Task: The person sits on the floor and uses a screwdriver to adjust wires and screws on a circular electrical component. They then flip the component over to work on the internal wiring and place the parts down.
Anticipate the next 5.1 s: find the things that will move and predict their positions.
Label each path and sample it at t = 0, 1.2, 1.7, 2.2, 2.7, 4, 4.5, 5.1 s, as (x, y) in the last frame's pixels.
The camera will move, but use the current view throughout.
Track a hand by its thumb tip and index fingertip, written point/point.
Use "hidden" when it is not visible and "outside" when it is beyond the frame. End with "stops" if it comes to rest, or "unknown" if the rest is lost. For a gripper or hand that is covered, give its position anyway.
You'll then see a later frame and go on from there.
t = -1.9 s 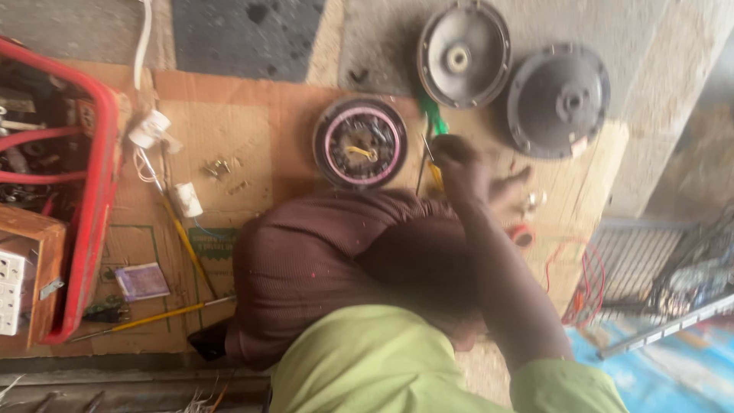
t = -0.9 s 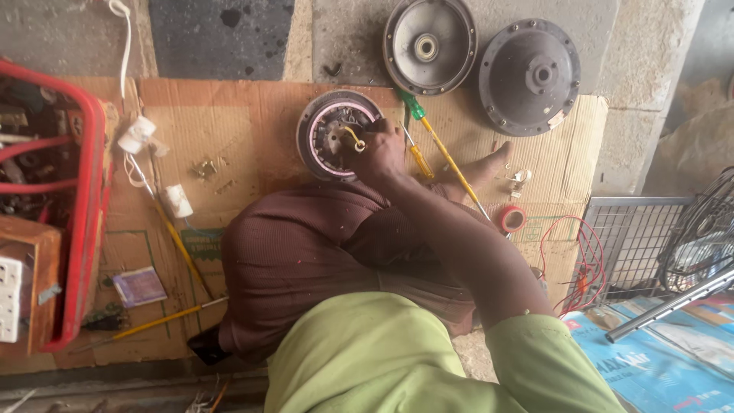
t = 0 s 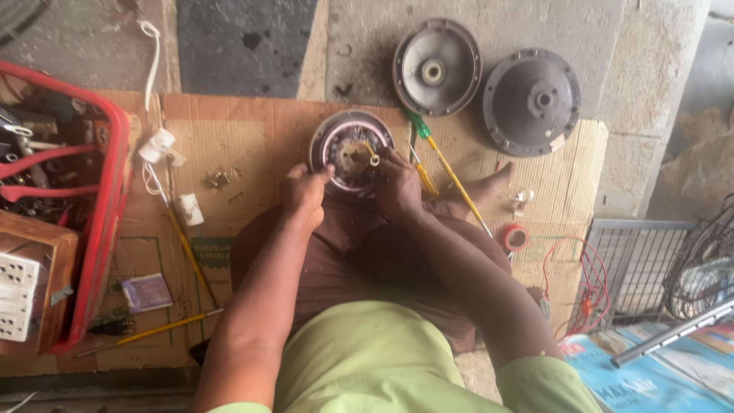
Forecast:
round fan motor stator with shaft and cream cover: (352, 153) (364, 182) (369, 145) (358, 108) (400, 115) (371, 200) (380, 197) (381, 201)
pink-rimmed ring: (353, 154) (363, 170) hidden hidden hidden (324, 141) stops
left hand: (335, 160)/(329, 161) (327, 178)/(328, 178) (335, 135)/(335, 132) (328, 111)/(325, 99) (322, 121)/(328, 88) (346, 185)/(350, 177) (349, 188)/(356, 169) (330, 187)/(364, 176)
right hand: (377, 174)/(363, 159) (405, 164)/(398, 159) (391, 149)/(400, 130) (397, 100)/(392, 99) (495, 85)/(430, 70) (403, 184)/(396, 170) (417, 176)/(403, 163) (427, 173)/(408, 162)

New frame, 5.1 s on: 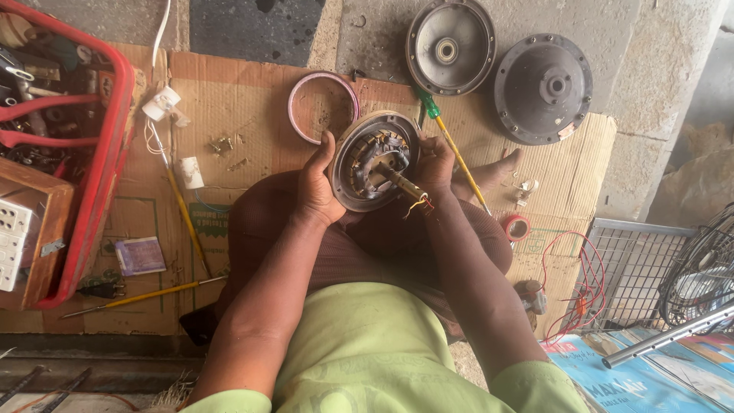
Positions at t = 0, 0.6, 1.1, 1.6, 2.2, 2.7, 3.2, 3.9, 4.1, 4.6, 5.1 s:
round fan motor stator with shaft and cream cover: (376, 162) (373, 155) (377, 156) (375, 152) (376, 151) (377, 153) (377, 150) (375, 146) (376, 149) (386, 164) (383, 164)
left hand: (323, 134)/(359, 132) (350, 145)/(352, 131) (356, 154)/(360, 138) (355, 149)/(358, 132) (356, 146)/(358, 132) (357, 147)/(358, 131) (344, 132)/(356, 126) (340, 127)/(352, 123) (347, 129)/(358, 129) (368, 148)/(372, 151) (362, 142)/(368, 151)
right hand: (425, 136)/(407, 125) (412, 130)/(406, 119) (374, 153)/(405, 105) (392, 145)/(401, 103) (378, 141)/(405, 104) (398, 151)/(405, 106) (413, 133)/(414, 123) (416, 132)/(416, 115) (416, 135)/(414, 125) (417, 131)/(413, 116) (432, 119)/(426, 120)

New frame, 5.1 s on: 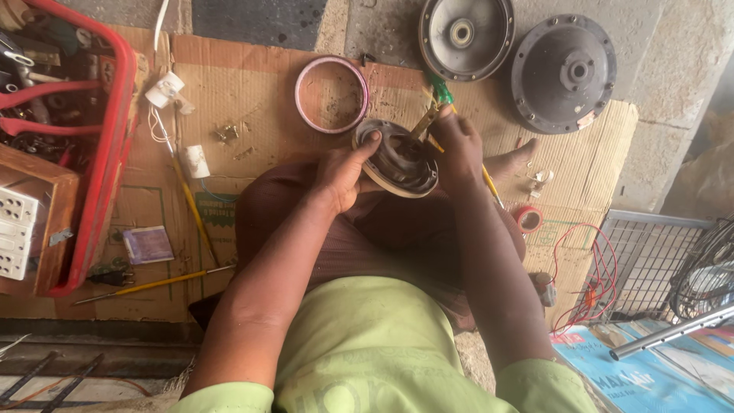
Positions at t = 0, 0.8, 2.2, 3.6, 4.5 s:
round fan motor stator with shaft and cream cover: (396, 157) (397, 158) (398, 157) (385, 131) (335, 84)
small yellow-handled screwdriver: hidden hidden hidden (435, 135) (398, 130)
left hand: (374, 135)/(380, 143) (357, 126)/(372, 131) (381, 138)/(381, 141) (365, 146)/(363, 129) (324, 93)/(313, 77)
right hand: (448, 111)/(441, 111) (425, 147)/(419, 133) (420, 135)/(423, 123) (440, 147)/(445, 143) (400, 136)/(405, 127)

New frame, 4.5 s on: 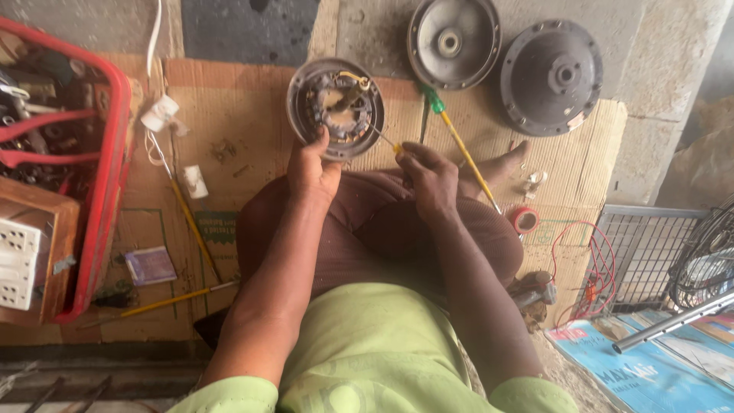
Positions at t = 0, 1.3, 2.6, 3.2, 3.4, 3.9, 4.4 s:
small yellow-handled screwdriver: (398, 149) (382, 150) (399, 144) (415, 136) (399, 145) (379, 170) (413, 145)
left hand: (325, 120)/(313, 103) (326, 119)/(314, 103) (327, 118)/(318, 103) (330, 119)/(319, 104) (330, 120)/(320, 105) (329, 121)/(321, 107) (289, 118)/(316, 106)
right hand: (401, 156)/(405, 145) (390, 156)/(387, 148) (400, 156)/(403, 141) (420, 143)/(422, 132) (409, 149)/(406, 139) (395, 174)/(386, 164) (425, 147)/(419, 141)

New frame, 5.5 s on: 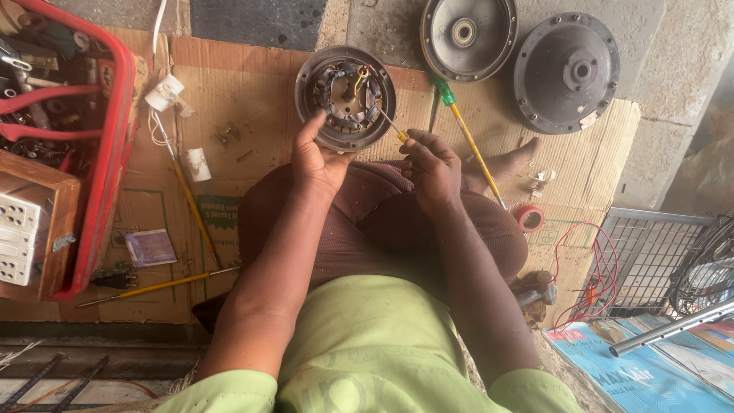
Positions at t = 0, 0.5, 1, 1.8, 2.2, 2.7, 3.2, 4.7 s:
round fan motor stator with shaft and cream cover: (345, 99) (345, 99) (344, 99) (344, 98) (346, 100) (347, 101) (351, 98) (411, 132)
small yellow-handled screwdriver: (401, 135) (371, 132) (360, 128) (337, 173) (406, 146) (386, 146) (372, 172) (463, 132)
left hand: (320, 110)/(327, 103) (320, 105)/(332, 100) (320, 107)/(331, 99) (320, 107)/(331, 102) (322, 108)/(329, 100) (322, 110)/(331, 103) (331, 110)/(334, 104) (383, 124)/(388, 125)
right hand: (412, 142)/(410, 133) (385, 137)/(379, 131) (371, 129)/(365, 126) (354, 174)/(344, 164) (414, 152)/(413, 144) (393, 152)/(392, 144) (382, 175)/(378, 167) (461, 137)/(463, 136)

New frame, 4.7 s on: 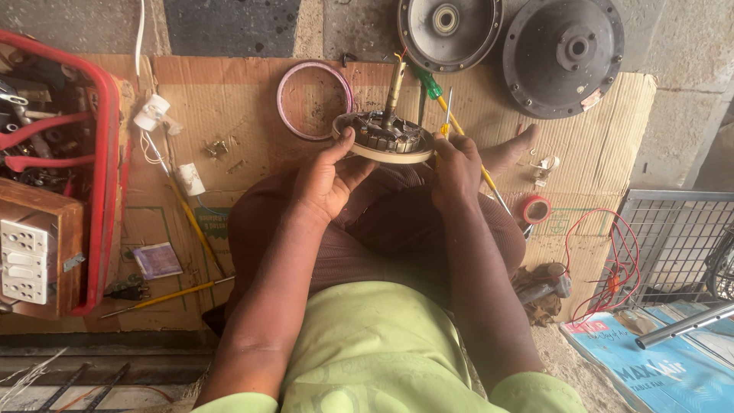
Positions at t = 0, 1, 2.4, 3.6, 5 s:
round fan motor stator with shaft and cream cover: (384, 135) (376, 152) (379, 154) (425, 133) (295, 47)
small yellow-handled screwdriver: (445, 128) (445, 113) (422, 122) stops
left hand: (348, 133)/(357, 131) (349, 163)/(350, 157) (362, 167)/(366, 156) outside/(379, 44) (296, 23)/(280, 49)
right hand: (439, 136)/(444, 133) (396, 117)/(414, 110) (441, 115)/(441, 108) (448, 118)/(400, 110) outside

